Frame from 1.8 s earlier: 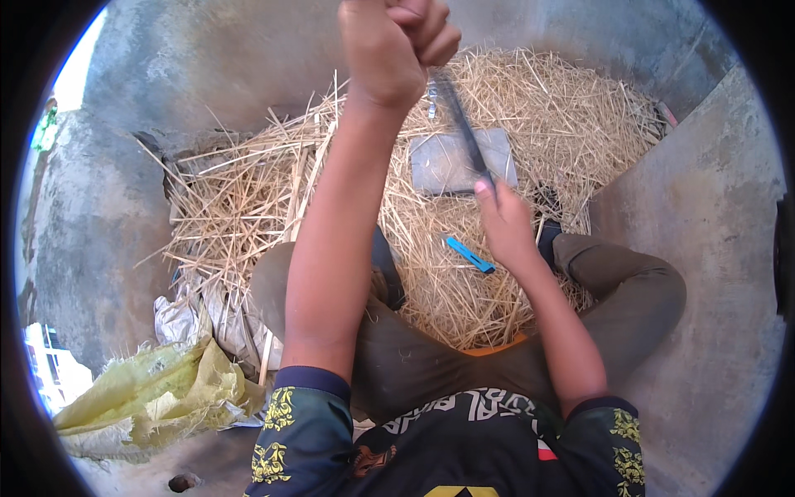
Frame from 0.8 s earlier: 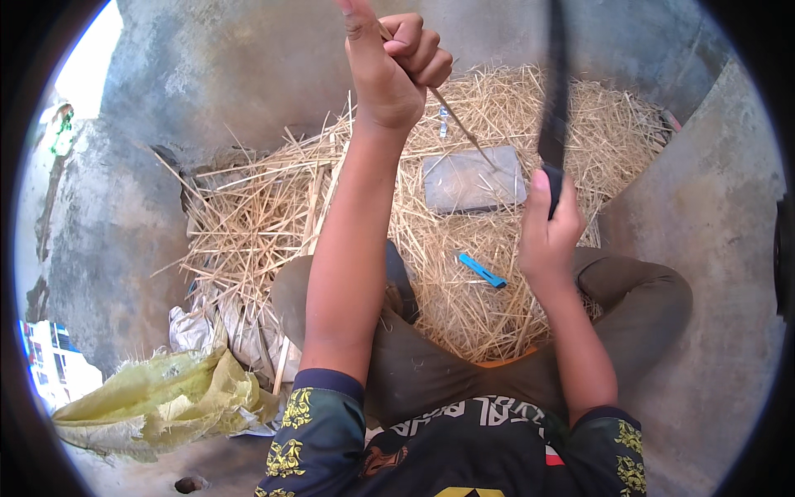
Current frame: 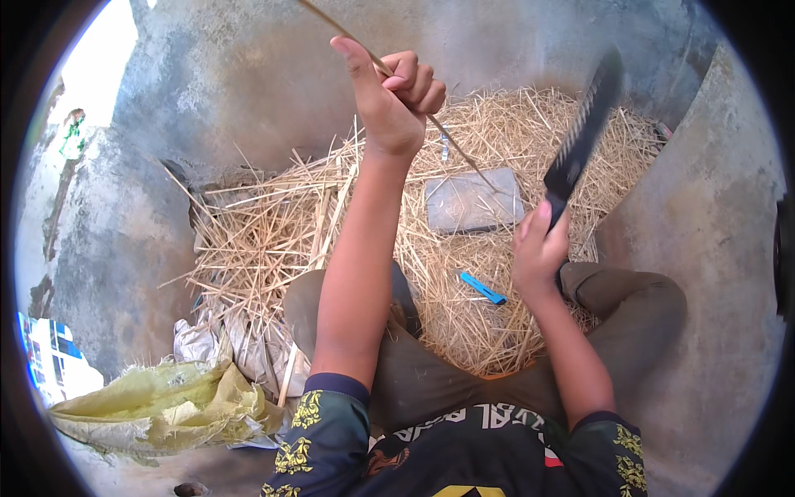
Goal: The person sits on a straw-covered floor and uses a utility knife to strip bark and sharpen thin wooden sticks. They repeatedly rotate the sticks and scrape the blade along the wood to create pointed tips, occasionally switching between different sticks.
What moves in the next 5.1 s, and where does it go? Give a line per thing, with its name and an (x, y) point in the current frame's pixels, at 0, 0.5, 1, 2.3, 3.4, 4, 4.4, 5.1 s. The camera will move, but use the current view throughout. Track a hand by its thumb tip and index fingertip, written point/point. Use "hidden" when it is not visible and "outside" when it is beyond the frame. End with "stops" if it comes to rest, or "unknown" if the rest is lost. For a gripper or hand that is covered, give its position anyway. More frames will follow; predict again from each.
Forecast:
thin bamboo stick: (441, 129) (450, 130) (506, 164) (528, 144) (509, 142) (499, 139) (497, 145) (488, 143)
large black knife: (578, 149) (515, 161) (602, 134) (567, 179) (569, 168) (523, 191) (541, 160) (565, 143)
left hand: (318, 46)/(380, 93) (331, 48)/(392, 99) (488, 77)/(484, 135) (520, 58)/(523, 111) (416, 38)/(456, 100) (439, 44)/(448, 103) (447, 48)/(447, 107) (457, 48)/(446, 109)
right hand: (529, 204)/(519, 217) (522, 209)/(515, 220) (589, 177)/(579, 198) (562, 212)/(560, 232) (553, 212)/(547, 227) (532, 220)/(534, 237) (546, 205)/(544, 219) (549, 203)/(541, 213)

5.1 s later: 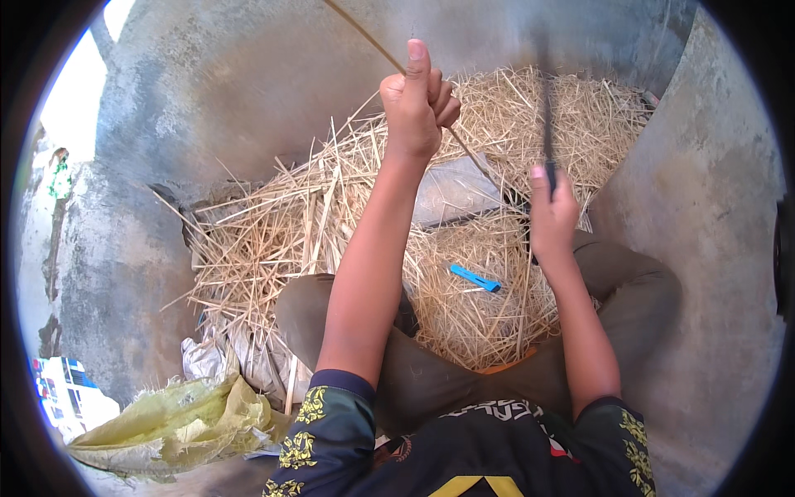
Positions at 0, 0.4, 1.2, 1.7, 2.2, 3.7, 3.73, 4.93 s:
thin bamboo stick: (455, 135) (455, 133) (454, 144) (374, 135) (365, 134) (376, 152) (381, 151) (389, 214)
large black knife: (548, 124) (608, 156) (497, 186) (509, 146) (500, 139) (582, 115) (599, 121) (473, 252)
left hand: (408, 40)/(409, 104) (409, 45)/(409, 108) (419, 56)/(418, 114) (263, 2)/(279, 103) (303, 2)/(305, 92) outside/(329, 92) outside/(335, 90) (330, 108)/(347, 188)
right hand: (535, 189)/(529, 200) (525, 198)/(523, 214) (503, 213)/(516, 229) (517, 199)/(514, 215) (526, 204)/(521, 225) (581, 184)/(568, 217) (591, 183)/(574, 215) (488, 279)/(492, 293)

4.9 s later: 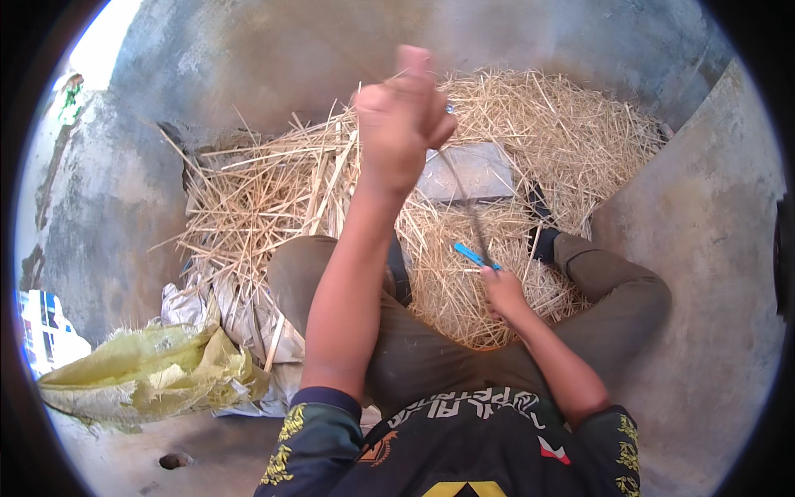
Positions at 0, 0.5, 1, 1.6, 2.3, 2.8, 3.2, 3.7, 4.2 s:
thin bamboo stick: (445, 159) (394, 152) (349, 158) (378, 169) (389, 175) (388, 174) (370, 180) (385, 186) (366, 181)
large black knife: (478, 231) (459, 211) (442, 192) (470, 187) (448, 201) (467, 168) (510, 138) (496, 191) (483, 237)
left hand: (415, 51)/(404, 130) (318, 71)/(339, 135) (260, 116)/(289, 160) (317, 111)/(344, 158) (325, 119)/(339, 169) (342, 113)/(352, 164) (320, 122)/(333, 166) (352, 117)/(358, 170) (294, 131)/(335, 159)
right hand: (490, 259)/(491, 273) (465, 257)/(464, 273) (456, 231)/(462, 246) (472, 246)/(473, 259) (460, 236)/(467, 258) (480, 212)/(486, 234) (489, 200)/(499, 219) (502, 240)/(487, 254) (498, 255)/(514, 277)

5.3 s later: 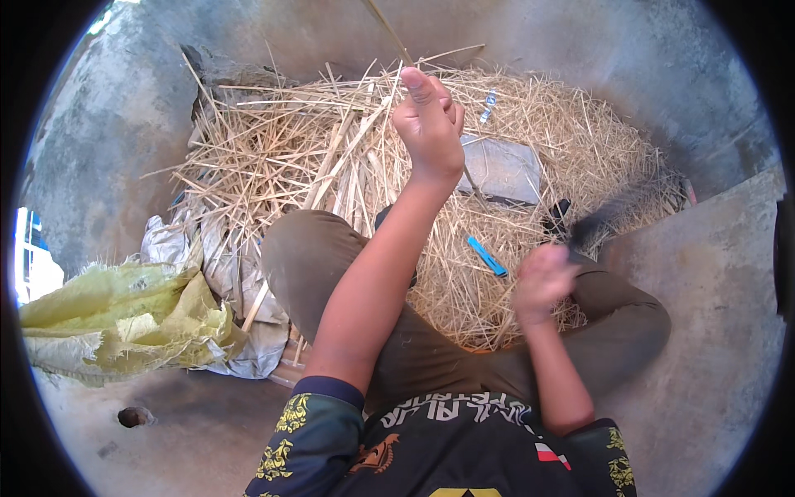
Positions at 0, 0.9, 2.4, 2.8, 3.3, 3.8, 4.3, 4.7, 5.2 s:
thin bamboo stick: hidden (454, 171) (460, 144) (462, 134) (473, 144) (470, 149) (462, 144) (459, 146) (470, 154)
large black knife: (602, 220) (627, 168) (507, 246) (500, 250) (479, 197) (462, 199) (459, 199) (452, 192) (468, 200)
right hand: (544, 239)/(528, 244) (592, 227)/(565, 232) (520, 262)/(535, 277) (515, 271)/(526, 275) (488, 234)/(483, 256) (470, 240)/(466, 256) (471, 241)/(469, 253) (465, 247)/(466, 260) (471, 237)/(466, 254)

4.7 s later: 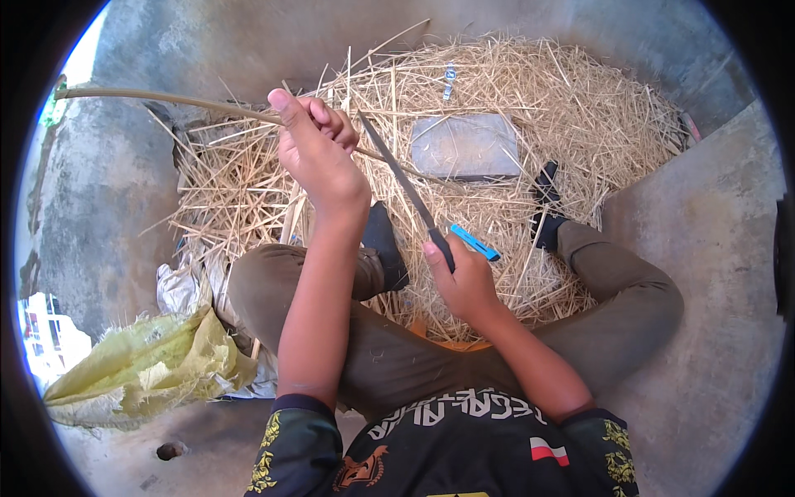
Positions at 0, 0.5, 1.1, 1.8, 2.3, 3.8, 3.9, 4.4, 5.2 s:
large black knife: (409, 189) (432, 191) (445, 184) (481, 148) (486, 146) (488, 137) (479, 144) (472, 164) (449, 168)
left hand: (270, 95)/(323, 123) (272, 95)/(319, 146) (279, 85)/(327, 136) (284, 100)/(335, 151) (283, 98)/(327, 142) (280, 95)/(321, 147) (284, 92)/(324, 145) (281, 92)/(323, 142) (285, 86)/(317, 140)
right hand: (431, 245)/(441, 256) (440, 231)/(442, 249) (452, 224)/(456, 249) (486, 203)/(483, 234) (490, 203)/(492, 226) (495, 194)/(496, 218) (479, 202)/(484, 223) (474, 216)/(474, 241) (449, 226)/(461, 254)

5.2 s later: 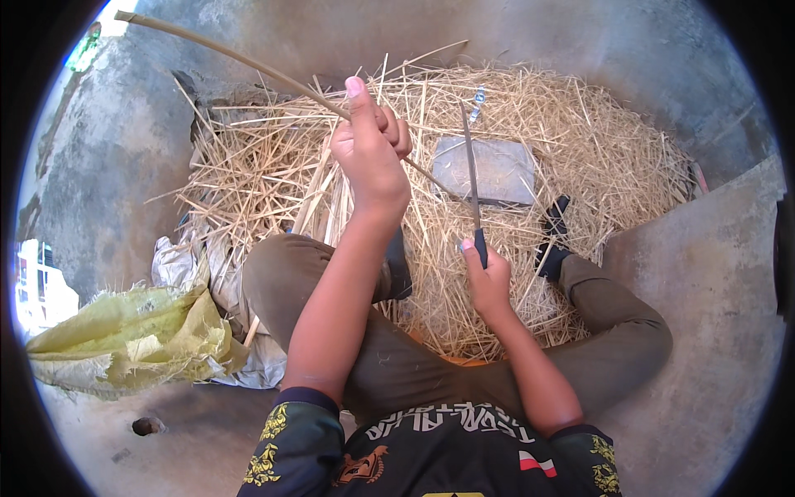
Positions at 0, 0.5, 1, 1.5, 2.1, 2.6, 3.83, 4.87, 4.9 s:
thin bamboo stick: (412, 164) (388, 132) (338, 228) (335, 209) (322, 185) (292, 200) (469, 87) (550, 124) (545, 98)
large black knife: (473, 189) (454, 233) (406, 291) (394, 223) (500, 219) (506, 232) stops
blue utility knife: (479, 260) (479, 260) (479, 260) (479, 260) (479, 260) (479, 260) (612, 122) (593, 116) (589, 121)
left hand: (348, 81)/(366, 140) (329, 68)/(388, 78) (101, 314)/(180, 248) (104, 231)/(198, 188) (113, 198)/(205, 165) (92, 247)/(173, 219) (265, 104)/(331, 89) (454, 260)/(469, 269) (449, 255)/(466, 264)
right hand: (465, 243)/(472, 272) (452, 263)/(458, 281) (407, 325)/(416, 332) (420, 302)/(430, 315) (494, 254)/(506, 256) (485, 274)/(489, 265) (612, 72)/(589, 76) (590, 69)/(576, 94) (585, 77)/(573, 103)

